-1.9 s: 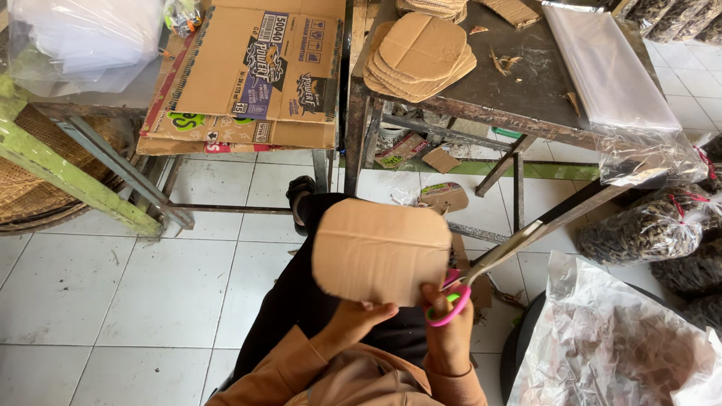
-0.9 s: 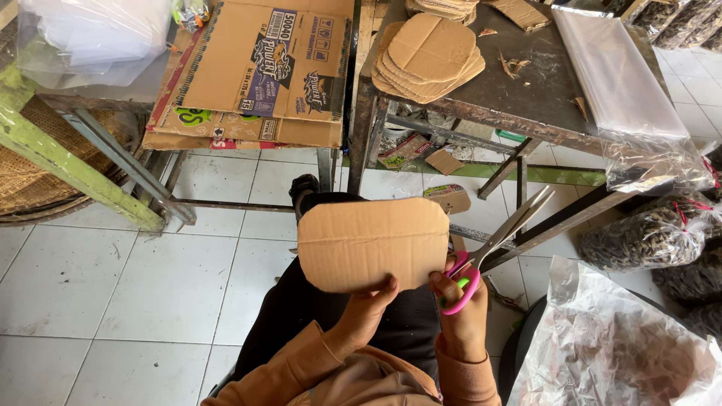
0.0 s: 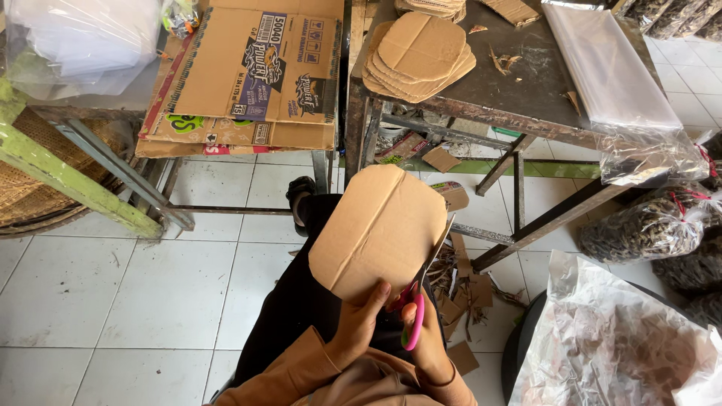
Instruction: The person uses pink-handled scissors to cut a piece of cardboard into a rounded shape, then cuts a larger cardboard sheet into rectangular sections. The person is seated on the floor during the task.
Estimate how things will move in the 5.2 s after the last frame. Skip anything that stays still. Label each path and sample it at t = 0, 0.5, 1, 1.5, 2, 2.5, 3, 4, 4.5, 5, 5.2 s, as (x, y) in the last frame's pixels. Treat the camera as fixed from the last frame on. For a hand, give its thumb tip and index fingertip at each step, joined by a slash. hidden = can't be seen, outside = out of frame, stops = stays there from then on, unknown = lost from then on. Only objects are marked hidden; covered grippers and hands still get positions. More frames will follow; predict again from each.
pink-handled scissors: (420, 282) (431, 277) (448, 272) (510, 263) (460, 278) (427, 284) (434, 292) (437, 304) (437, 307) (446, 294) (449, 280)
rounded cardboard piece: (377, 233) (382, 236) (390, 241) (407, 258) (378, 241) (364, 237) (368, 233) (389, 232) (401, 245) (407, 247) (409, 241)
left hand: (384, 286)/(391, 289) (392, 292)/(401, 304) (393, 294)/(403, 295) (381, 295)/(383, 284) (396, 280)/(393, 270) (379, 274)/(379, 270) (377, 277)/(375, 265) (365, 279)/(381, 241) (368, 288)/(388, 245) (371, 288)/(387, 257) (373, 281)/(387, 257)
right hand: (411, 306)/(396, 297) (423, 305)/(408, 300) (439, 299)/(422, 296) (478, 278)/(474, 269) (417, 286)/(419, 294) (416, 315)/(406, 303) (426, 323)/(418, 311) (429, 337)/(416, 314) (424, 330)/(418, 304) (432, 314)/(426, 282) (434, 299)/(427, 299)

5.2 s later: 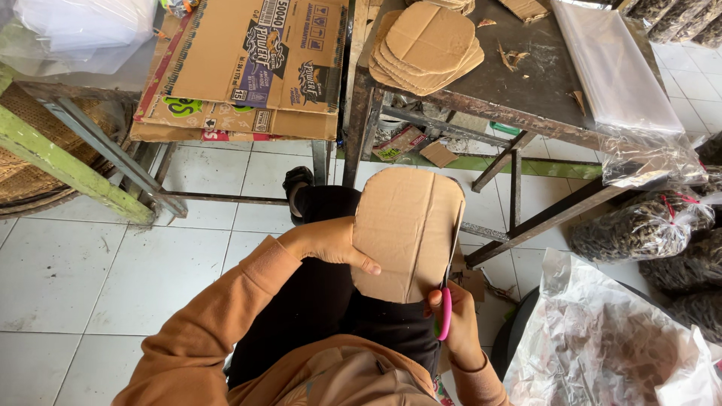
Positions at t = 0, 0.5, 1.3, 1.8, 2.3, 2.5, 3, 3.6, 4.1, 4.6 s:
pink-handled scissors: (448, 274) (455, 267) (448, 263) (464, 265) (494, 261) (490, 274) (474, 271) (436, 249) (438, 243) (440, 242)
rounded cardboard piece: (407, 235) (413, 237) (399, 254) (404, 254) (406, 136) (430, 66) (445, 43) stops
large flattened cardboard box: (258, 50) (258, 50) (258, 50) (258, 50) (258, 50) (258, 50) (258, 50) (254, 30) (244, 52) (246, 63)
left hand: (372, 274)/(386, 250) (378, 274)/(396, 249) (364, 286)/(369, 269) (363, 281)/(366, 267) (395, 175)/(401, 130) (416, 60)/(394, 31) (382, 45)/(365, 8) (269, 64)/(276, 50) (304, 77)/(273, 38) (319, 51)/(289, 41)
right hand: (433, 293)/(425, 293) (444, 280)/(430, 289) (447, 286)/(434, 292) (455, 289)/(442, 291) (479, 278)/(464, 284) (478, 286)/(462, 298) (459, 279)/(449, 289) (425, 259)/(416, 266) (425, 255)/(418, 263) (420, 250)/(419, 260)

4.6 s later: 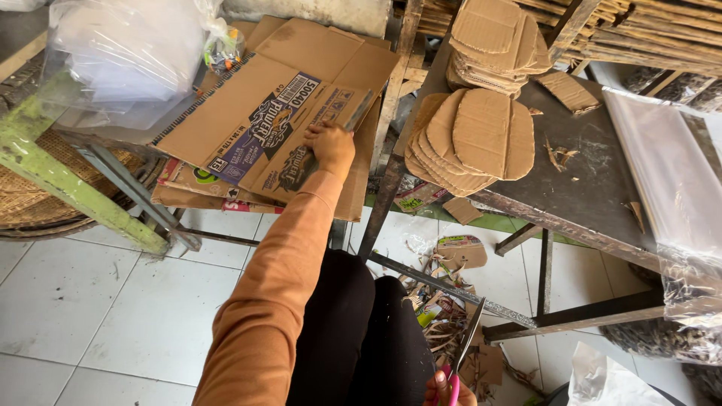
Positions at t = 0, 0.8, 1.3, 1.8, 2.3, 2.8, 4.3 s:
pink-handled scissors: (461, 356) (349, 318) (249, 260) (205, 239) (212, 245) (201, 247) (174, 254)
large flattened cardboard box: (276, 118) (176, 178) (190, 186) (197, 195) (196, 193) (185, 199) (179, 223)
left hand: (352, 129)/(322, 116) (100, 299)/(56, 292) (130, 310)/(122, 307) (147, 317)/(142, 315) (139, 330)/(132, 328) (146, 339)/(139, 336) (195, 375)/(197, 373)
right hand: (437, 363)/(435, 371) (354, 358)/(336, 343) (265, 258)/(268, 295) (212, 226)/(232, 264) (216, 246)/(226, 273) (205, 249)/(228, 270) (180, 264)/(227, 272)

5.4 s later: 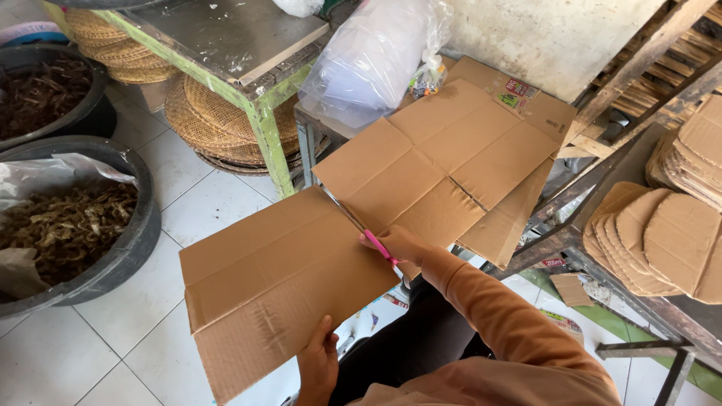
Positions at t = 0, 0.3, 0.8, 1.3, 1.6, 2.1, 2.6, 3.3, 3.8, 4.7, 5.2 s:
pink-handled scissors: (364, 231) (372, 228) (533, 338) outside outside outside outside outside outside outside outside
large flattened cardboard box: (389, 203) (509, 241) stops
rectangular cardboard section: hidden (265, 273) (366, 210) (460, 301) (494, 355) (492, 381) (499, 389) (543, 404) outside outside (504, 394)
left hand: (325, 319)/(321, 316) (316, 322)/(313, 317) (391, 332)/(398, 337) outside outside outside outside (500, 385)/(497, 332) outside/(468, 396) (427, 363)/(427, 336) (391, 378)/(353, 350)
right hand: (360, 237)/(378, 259) (369, 232)/(374, 248) (514, 378)/(508, 325) outside outside outside outside outside outside outside outside

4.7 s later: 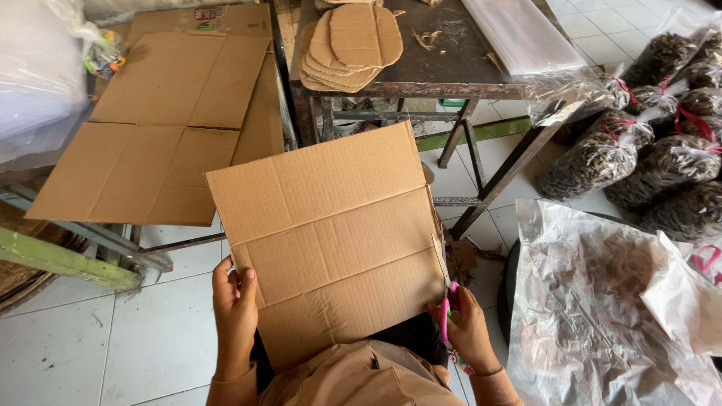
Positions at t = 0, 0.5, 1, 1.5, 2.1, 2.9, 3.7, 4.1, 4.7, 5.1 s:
pink-handled scissors: (447, 286) (438, 281) (447, 282) (448, 260) (441, 250) (433, 232) (423, 211) (419, 201) (488, 243) (473, 258)
rectangular cardboard section: (333, 246) (325, 242) (322, 235) (326, 232) (324, 229) (321, 227) (320, 226) (322, 225) (343, 232) (329, 234)
left hand: (252, 272)/(240, 257) (180, 299)/(108, 309) (376, 268)/(348, 228) (379, 265)/(352, 223) (378, 263)/(351, 222) (378, 264)/(349, 221) (381, 265)/(351, 222) (381, 265)/(351, 222) (343, 258)/(305, 230) (270, 272)/(258, 260)
right hand: (429, 307)/(447, 301) (424, 304)/(441, 296) (435, 308)/(462, 298) (435, 280)/(460, 276) (428, 272)/(455, 277) (422, 251)/(450, 259) (414, 231)/(443, 237) (404, 224)/(436, 230) (461, 261)/(462, 260) (442, 278)/(445, 276)

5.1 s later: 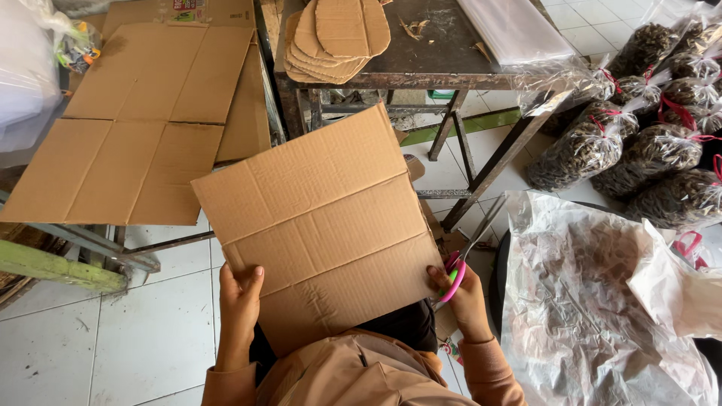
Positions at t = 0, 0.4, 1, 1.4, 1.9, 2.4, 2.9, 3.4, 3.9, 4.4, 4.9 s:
pink-handled scissors: (465, 251) (464, 258) (449, 260) (440, 264) (434, 263) (430, 242) (437, 258) (440, 259) (419, 274) (420, 312) (393, 305)
rectangular cardboard section: (320, 229) (323, 230) (312, 233) (315, 231) (322, 228) (319, 216) (273, 196) (261, 175) (282, 199) (285, 185) (310, 193)
left hand: (260, 269)/(249, 257) (256, 270)/(253, 262) (237, 273)/(237, 265) (236, 279)/(232, 264) (191, 297)/(210, 261) (338, 293)/(337, 305) (272, 262)/(283, 249) (289, 267)/(289, 265) (232, 260)/(210, 239) (204, 242)/(181, 230) (219, 241)/(203, 230)
right hand: (434, 271)/(438, 270) (432, 277)/(436, 271) (419, 278)/(427, 275) (412, 286)/(418, 277) (409, 287)/(412, 279) (396, 264)/(403, 261) (410, 275)/(409, 272) (417, 269)/(411, 264) (433, 286)/(404, 302) (424, 335)/(420, 342) (396, 327)/(395, 340)

